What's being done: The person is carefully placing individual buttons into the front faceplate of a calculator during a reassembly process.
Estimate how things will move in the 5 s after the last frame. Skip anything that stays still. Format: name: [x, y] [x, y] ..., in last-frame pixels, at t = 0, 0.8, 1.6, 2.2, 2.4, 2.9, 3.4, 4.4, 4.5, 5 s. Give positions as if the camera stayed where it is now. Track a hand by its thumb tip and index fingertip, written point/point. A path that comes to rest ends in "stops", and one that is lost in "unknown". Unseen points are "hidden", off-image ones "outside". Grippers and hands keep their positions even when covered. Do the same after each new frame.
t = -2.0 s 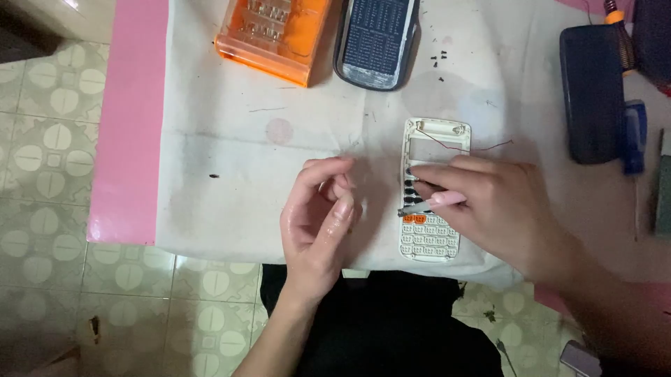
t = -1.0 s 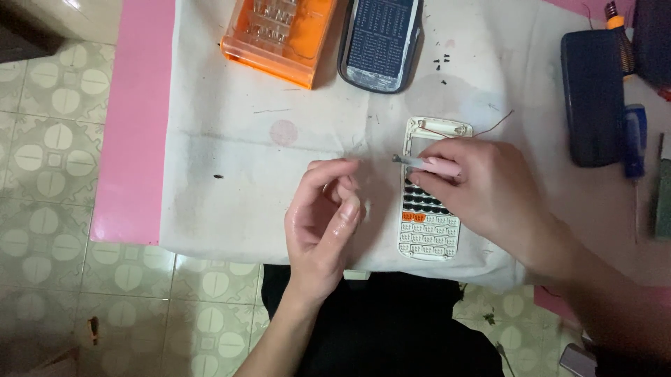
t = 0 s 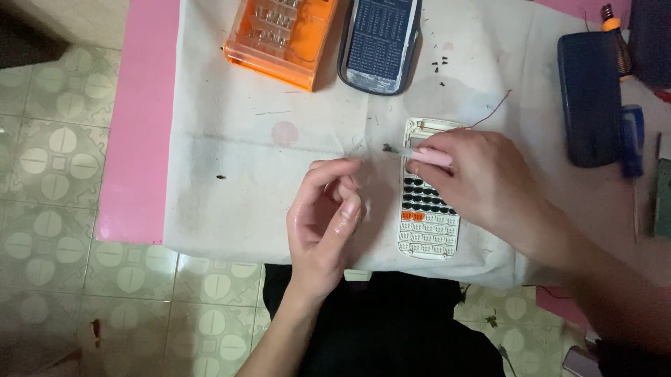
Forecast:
pink-handled small brush: [436, 158] [436, 164] [425, 179] [526, 222] [525, 239] [522, 209] [513, 288] [527, 265] [548, 274] [537, 289]
blue-gray calculator button: hidden hidden hidden [471, 271] [481, 294] [447, 237] [482, 268] [455, 255] [447, 254] [494, 292]
left hand: [354, 201]/[356, 167] [356, 200]/[356, 166] [353, 202]/[356, 167] [474, 288]/[441, 224] [491, 301]/[474, 260] [456, 244]/[446, 222] [492, 275]/[477, 254] [457, 259]/[451, 240] [450, 257]/[447, 237] [489, 301]/[498, 283]
right hand: [412, 165]/[425, 170] [415, 174]/[417, 158] [410, 178]/[411, 171] [483, 264]/[465, 253] [490, 280]/[460, 270] [520, 233]/[521, 187] [509, 299]/[511, 273] [527, 292]/[535, 243] [535, 295]/[550, 236] [479, 294]/[457, 286]

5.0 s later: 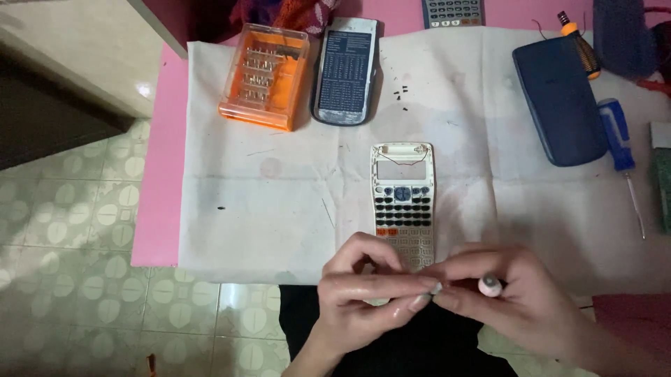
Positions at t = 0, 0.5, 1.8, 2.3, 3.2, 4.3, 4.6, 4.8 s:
pink-handled small brush: [490, 286] [493, 256] [410, 218] [394, 226] [483, 245] [458, 199] [452, 195] [444, 194]
blue-gray calculator button: [435, 288] [422, 271] hidden hidden [381, 188] stops
left hand: [425, 294]/[427, 276] [396, 295]/[380, 225] [336, 226]/[330, 207] [336, 226]/[328, 205] [382, 216]/[374, 200] stops
right hand: [434, 293]/[419, 289] [426, 279]/[418, 266] [393, 225]/[377, 188] [385, 230]/[376, 190] [471, 241]/[447, 208] [429, 206]/[431, 196] [427, 202]/[435, 194] [426, 200]/[434, 192]

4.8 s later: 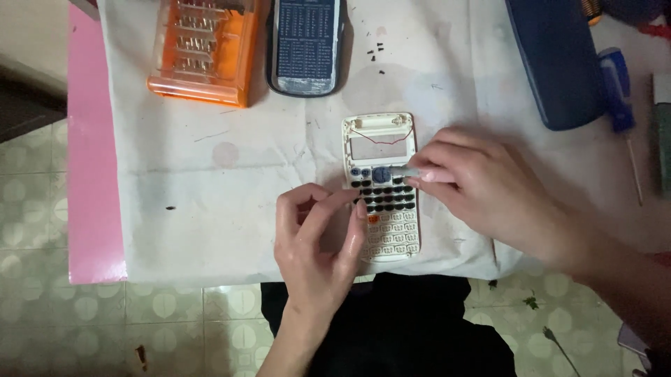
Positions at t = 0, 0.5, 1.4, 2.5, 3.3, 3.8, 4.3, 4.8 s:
pink-handled small brush: [430, 174] [521, 200] [486, 194] [566, 225] [575, 185] [468, 240] [454, 255] [455, 259]
black calculator button: hidden [438, 225] [382, 268] [303, 196] [303, 203] [389, 244] [409, 249] [405, 246]
left hand: [358, 204]/[354, 193] [363, 215]/[349, 199] [388, 271]/[375, 250] [306, 202]/[292, 186] [305, 206]/[294, 190] [396, 249]/[385, 236] [415, 254]/[405, 238] [414, 249]/[404, 234]
right hand: [410, 182]/[419, 172] [450, 228]/[447, 222] [452, 236]/[421, 210] [534, 210]/[547, 192] [552, 200]/[547, 148] [471, 266]/[453, 204] [462, 279]/[436, 239] [469, 283]/[433, 241]

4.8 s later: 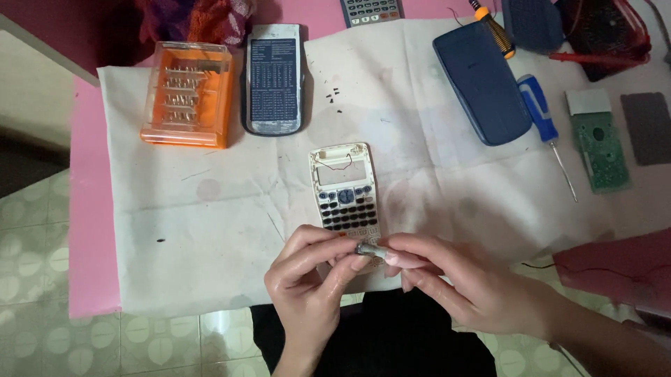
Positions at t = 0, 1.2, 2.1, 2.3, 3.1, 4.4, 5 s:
pink-handled small brush: [404, 260] [397, 286] [390, 295] [382, 297] [436, 276] [464, 312] [428, 250]
black calculator button: [359, 251] [359, 279] [353, 288] [348, 289] [352, 297] [404, 287] [389, 233]
left hand: [365, 253]/[356, 241] [365, 281]/[352, 267] [359, 295]/[348, 279] [353, 293]/[347, 278] [355, 304]/[344, 284] [394, 284]/[391, 283] [328, 245]/[340, 244]
right hand: [415, 279]/[386, 246] [413, 297]/[392, 279] [409, 314]/[389, 291] [404, 316]/[382, 288] [428, 281]/[407, 274] [412, 290]/[408, 267] [405, 253]/[389, 228]

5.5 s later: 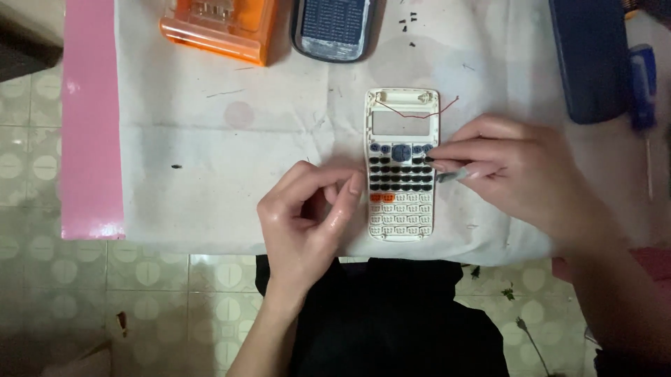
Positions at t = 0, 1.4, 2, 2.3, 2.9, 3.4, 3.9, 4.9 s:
pink-handled small brush: [479, 170] [470, 195] [483, 189] [467, 194] [440, 187] [436, 160] [434, 159] [447, 159]
right hand: [472, 157]/[434, 153] [447, 186]/[434, 167] [458, 178]/[444, 162] [444, 182]/[426, 164] [421, 182]/[420, 163] [426, 163]/[425, 153] [423, 162]/[426, 153] [430, 164]/[434, 158]

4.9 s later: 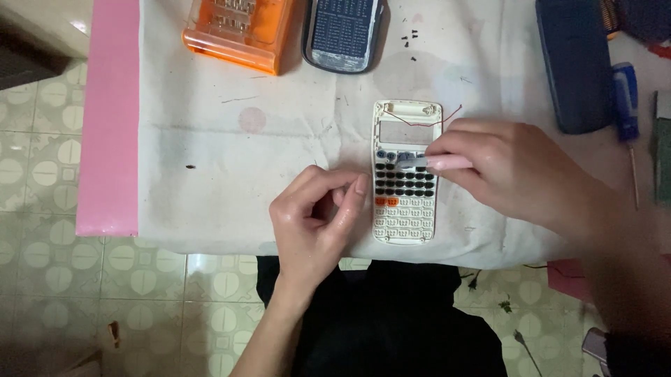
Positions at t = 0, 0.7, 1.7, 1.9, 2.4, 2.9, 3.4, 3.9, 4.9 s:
pink-handled small brush: [448, 162] [434, 167] [430, 169] [450, 160] [524, 163] [523, 183] [503, 194] [472, 201] [469, 200]
black calculator button: hidden hidden hidden hidden [485, 216] [497, 234] [407, 165] [421, 162] [429, 171]
left hand: [363, 182]/[365, 188] [363, 183]/[366, 189] [362, 184]/[364, 192] [361, 184]/[364, 192] [477, 226]/[483, 179] [509, 241]/[512, 212] [397, 169]/[433, 151] [416, 173]/[461, 155] [429, 179]/[463, 184]
right hand: [432, 167]/[435, 161] [425, 173]/[429, 166] [451, 165]/[434, 165] [447, 168]/[433, 158] [493, 210]/[481, 221] [503, 231]/[490, 231] [503, 216]/[484, 173] [477, 229]/[464, 180] [462, 221]/[475, 184]

